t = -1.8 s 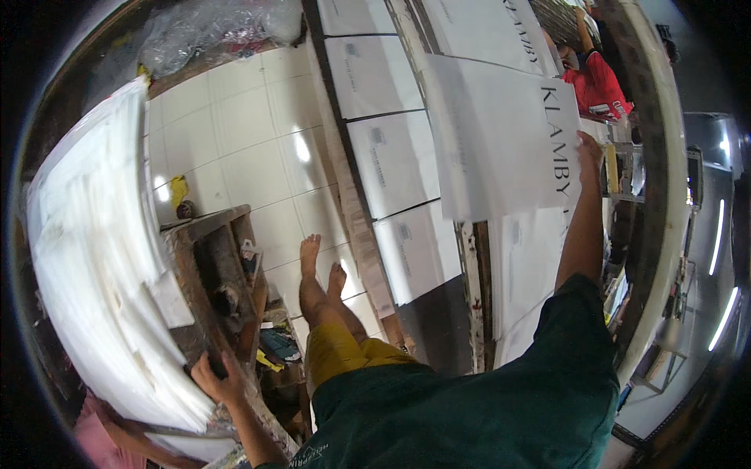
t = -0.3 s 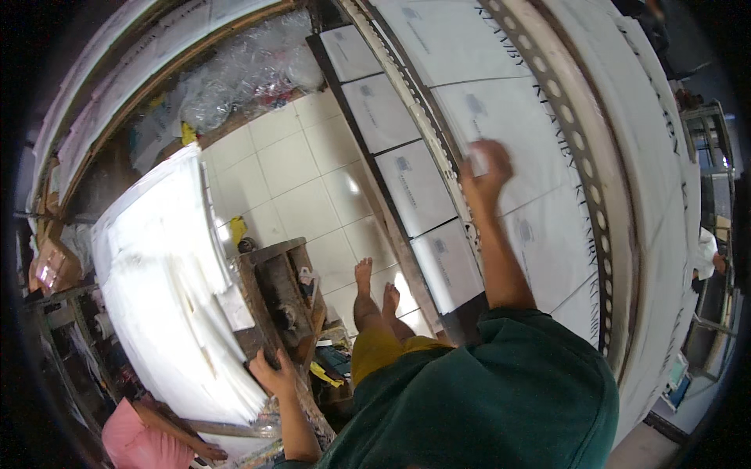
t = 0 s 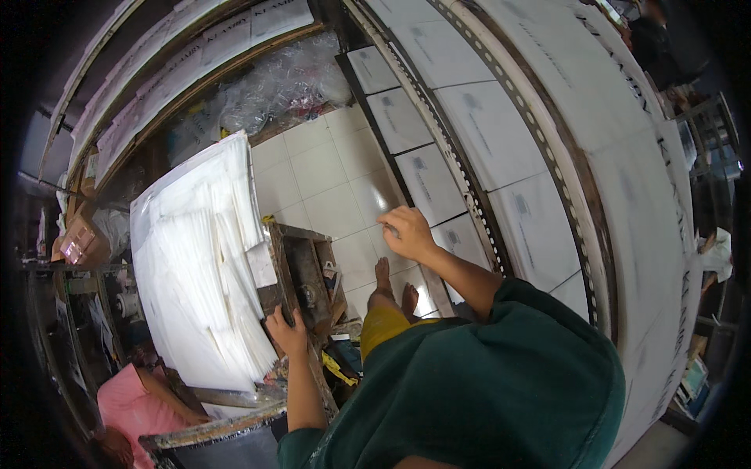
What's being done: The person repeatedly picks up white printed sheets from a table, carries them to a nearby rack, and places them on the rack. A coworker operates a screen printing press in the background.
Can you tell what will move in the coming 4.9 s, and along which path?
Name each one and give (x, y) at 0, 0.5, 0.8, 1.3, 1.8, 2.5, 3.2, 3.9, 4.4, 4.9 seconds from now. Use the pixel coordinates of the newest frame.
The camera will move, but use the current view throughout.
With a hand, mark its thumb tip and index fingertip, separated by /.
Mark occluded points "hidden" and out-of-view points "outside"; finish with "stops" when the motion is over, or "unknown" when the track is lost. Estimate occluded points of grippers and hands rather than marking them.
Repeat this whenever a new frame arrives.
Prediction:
white KLAMBY printed sheet: hidden hidden hidden hidden hidden hidden hidden hidden (218, 343) (201, 286)
left hand: (294, 313)/(280, 306) (296, 310)/(281, 305) (297, 311)/(284, 305) (299, 310)/(288, 305) (302, 308)/(288, 304) (304, 311)/(289, 299) (306, 309)/(290, 300) (263, 326)/(253, 332) (225, 349)/(229, 334) (183, 287)/(186, 286)
right hand: (390, 229)/(384, 221) (420, 273)/(420, 266) (420, 241)/(419, 234) (430, 234)/(432, 228) (371, 182)/(365, 178) (329, 163)/(327, 159) (346, 165)/(339, 161) (372, 167)/(366, 164) (348, 173)/(341, 168) (206, 240)/(205, 239)

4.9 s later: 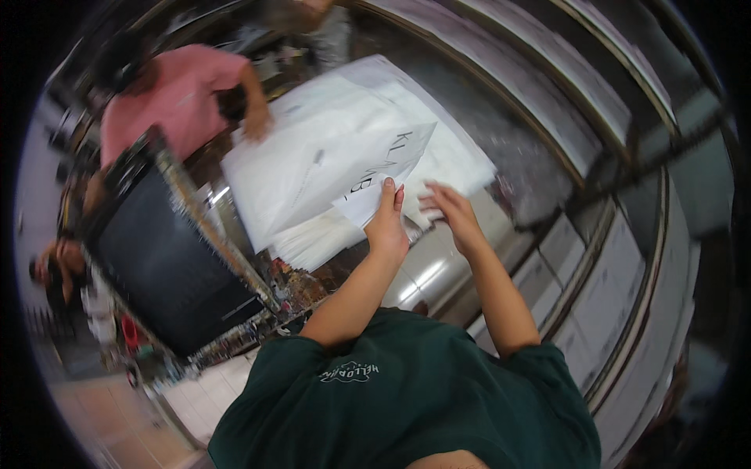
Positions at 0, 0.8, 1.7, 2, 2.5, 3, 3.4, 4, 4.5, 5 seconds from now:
white KLAMBY printed sheet: (350, 170) (459, 334) (496, 444) (496, 441) stops
left hand: (388, 182)/(380, 177) (349, 337)/(347, 326) (328, 350)/(324, 341) (329, 347)/(327, 339) (325, 347)/(323, 337) (354, 338)/(356, 326) (387, 313)/(390, 299) (417, 304)/(418, 287) (374, 269)/(373, 258) (306, 235)/(313, 229)
right hand: (437, 196)/(429, 188) (503, 379)/(521, 364) outside outside (534, 467)/(547, 468) (415, 388)/(429, 377) (418, 386)/(428, 381) (471, 336)/(475, 330) (466, 297)/(463, 288) (479, 300)/(480, 294)

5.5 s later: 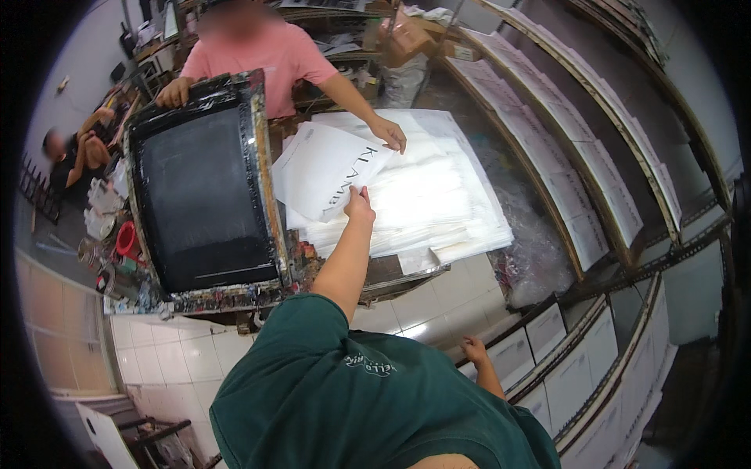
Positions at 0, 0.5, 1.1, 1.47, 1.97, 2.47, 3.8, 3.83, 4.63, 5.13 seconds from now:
white KLAMBY printed sheet: (329, 170) (435, 221) (393, 425) outside outside outside outside stops
left hand: (351, 185)/(357, 191) (449, 256)/(460, 263) (314, 363)/(318, 355) (270, 382)/(272, 375) (253, 372)/(255, 365) (255, 370)/(256, 362) (256, 365)/(263, 356) (256, 365)/(264, 356) (295, 365)/(303, 356) (371, 360)/(376, 352)
right hand: (462, 345)/(463, 337) (478, 261)/(472, 259) (410, 445)/(431, 440) outside outside outside outside outside (292, 428)/(306, 426) (337, 413)/(344, 414)

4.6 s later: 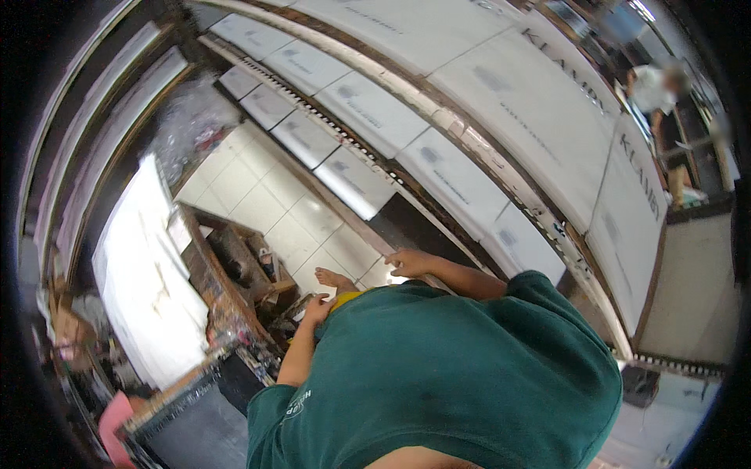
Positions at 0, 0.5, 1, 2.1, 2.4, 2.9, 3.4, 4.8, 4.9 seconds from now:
white KLAMBY printed sheet: hidden hidden hidden hidden hidden hidden (179, 388) (191, 182) (225, 184)
left hand: (336, 300)/(327, 296) (288, 234)/(284, 231) (262, 226)/(259, 225) (190, 253)/(192, 254) (170, 259)/(172, 259) (162, 285)/(165, 285) (171, 330)/(174, 320) (322, 262)/(312, 253) (327, 283)/(317, 278)
right hand: (393, 276)/(386, 263) (351, 241)/(356, 232) (322, 215)/(322, 209) (263, 154)/(262, 154) (248, 146)/(248, 145) (254, 141)/(253, 143) (252, 141)/(250, 143) (223, 140)/(218, 132) (261, 146)/(255, 134)

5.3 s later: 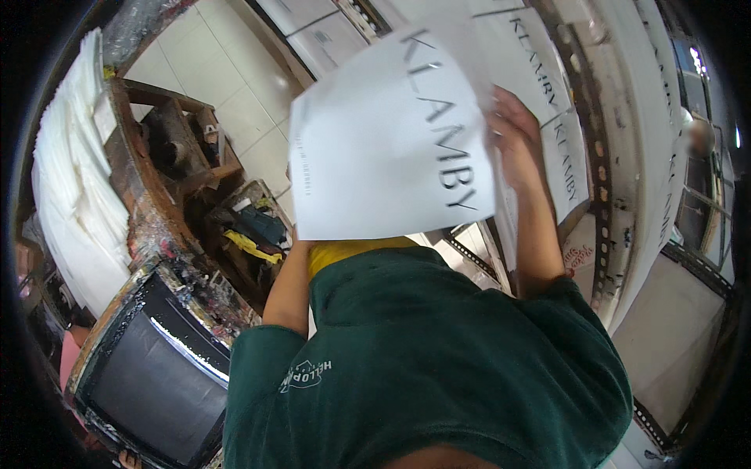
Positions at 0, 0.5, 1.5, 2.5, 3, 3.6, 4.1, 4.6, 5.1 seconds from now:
white KLAMBY printed sheet: (393, 141) (517, 203) (535, 193) (546, 186) hidden hidden hidden hidden hidden
left hand: (323, 217)/(316, 213) (333, 239)/(326, 237) (332, 248)/(323, 246) (288, 174)/(276, 168) (172, 102)/(172, 97) (54, 180)/(60, 177) (64, 249)/(67, 233) unknown
right hand: (490, 119)/(485, 90) (590, 193)/(589, 189) (591, 153)/(593, 149) (463, 81)/(469, 63) (304, 89)/(299, 80) (243, 3)/(240, 7) outside/(172, 5) unknown

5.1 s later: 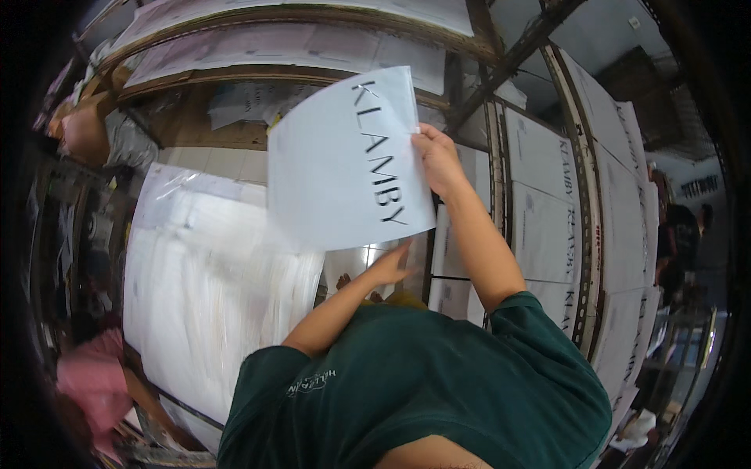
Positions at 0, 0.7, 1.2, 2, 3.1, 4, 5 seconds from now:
white KLAMBY printed sheet: (349, 164) (433, 170) (483, 189) (476, 186) (463, 168) hidden hidden
white KLAMBY printed sheet: hidden hidden hidden hidden hidden (183, 452) (183, 414)
left hand: (414, 271)/(404, 243) (366, 318)/(346, 308) (371, 316)/(348, 303) (374, 314)/(352, 302) (389, 313)/(380, 305) (198, 351)/(192, 349) (227, 410)/(207, 382)
right hand: (413, 139)/(408, 131) (483, 184)/(482, 176) (522, 185)/(521, 180) (503, 188)/(506, 182) (441, 197)/(450, 188) (392, 176)/(389, 170) (415, 198)/(411, 193)

